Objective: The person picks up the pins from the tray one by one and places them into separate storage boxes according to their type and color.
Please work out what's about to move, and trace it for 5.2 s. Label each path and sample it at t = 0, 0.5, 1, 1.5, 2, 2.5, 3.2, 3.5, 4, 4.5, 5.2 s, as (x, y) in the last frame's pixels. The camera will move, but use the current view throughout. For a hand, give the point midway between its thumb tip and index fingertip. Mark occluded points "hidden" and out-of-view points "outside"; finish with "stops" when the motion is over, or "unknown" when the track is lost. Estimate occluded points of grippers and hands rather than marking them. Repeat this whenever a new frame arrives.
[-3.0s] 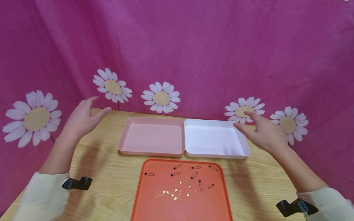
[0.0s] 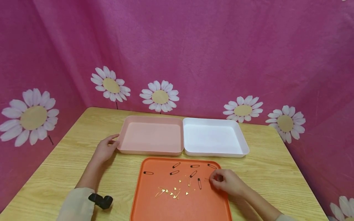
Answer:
small black safety pin: (207, 179) (202, 165) (187, 148) (171, 140) (163, 143) stops
right hand: (211, 178) (206, 165) (192, 149) (177, 141) (171, 134) (183, 137) (194, 148) (197, 152) (203, 157) (212, 164) (215, 167)

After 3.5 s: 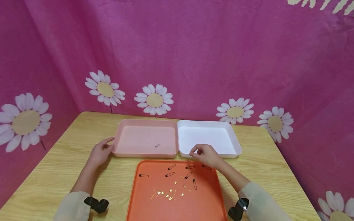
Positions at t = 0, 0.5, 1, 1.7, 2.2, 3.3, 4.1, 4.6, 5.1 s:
black safety pin: (206, 167) (206, 167) (206, 167) (206, 167) (206, 166) (202, 165) (192, 156) (182, 151) (171, 144)
right hand: (192, 153) (198, 158) (207, 164) (210, 167) (211, 166) (208, 165) (197, 155) (189, 149) (179, 144)

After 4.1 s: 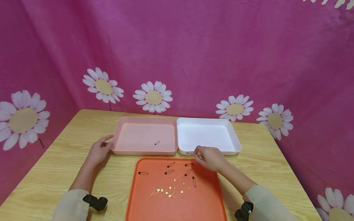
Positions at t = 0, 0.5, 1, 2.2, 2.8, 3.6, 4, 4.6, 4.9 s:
black safety pin: (191, 153) (181, 148) (170, 141) (166, 141) stops
right hand: (197, 153) (188, 147) (178, 142) (175, 138) (180, 146) (192, 166) (198, 176) (197, 181) (197, 180)

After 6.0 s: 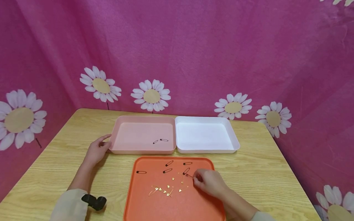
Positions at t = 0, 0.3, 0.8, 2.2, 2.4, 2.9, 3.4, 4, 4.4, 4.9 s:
black safety pin: (190, 176) (190, 174) (190, 164) (169, 142) (167, 139) (164, 137) (160, 142) (164, 147) stops
right hand: (196, 176) (197, 175) (196, 166) (176, 143) (174, 141) (170, 139) (165, 137) (168, 137) (175, 144) (182, 148)

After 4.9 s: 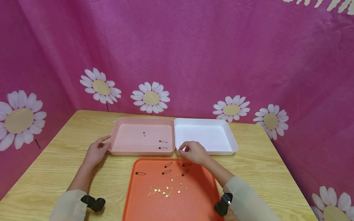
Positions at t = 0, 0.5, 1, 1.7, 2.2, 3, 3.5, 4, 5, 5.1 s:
black safety pin: (186, 165) (186, 165) (186, 165) (186, 165) (186, 165) (181, 154) (173, 148) (166, 143) (162, 147) (162, 147)
right hand: (181, 150) (185, 156) (191, 162) (192, 163) (192, 164) (187, 155) (180, 149) (174, 144) (169, 142) (170, 142)

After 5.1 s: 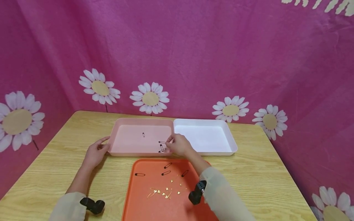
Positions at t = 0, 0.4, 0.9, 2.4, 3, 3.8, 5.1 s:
black safety pin: (185, 173) (185, 173) (185, 173) (183, 172) (182, 170) (179, 168) (168, 144)
right hand: (170, 143) (172, 145) (179, 153) (190, 169) (188, 168) (185, 166) (172, 146)

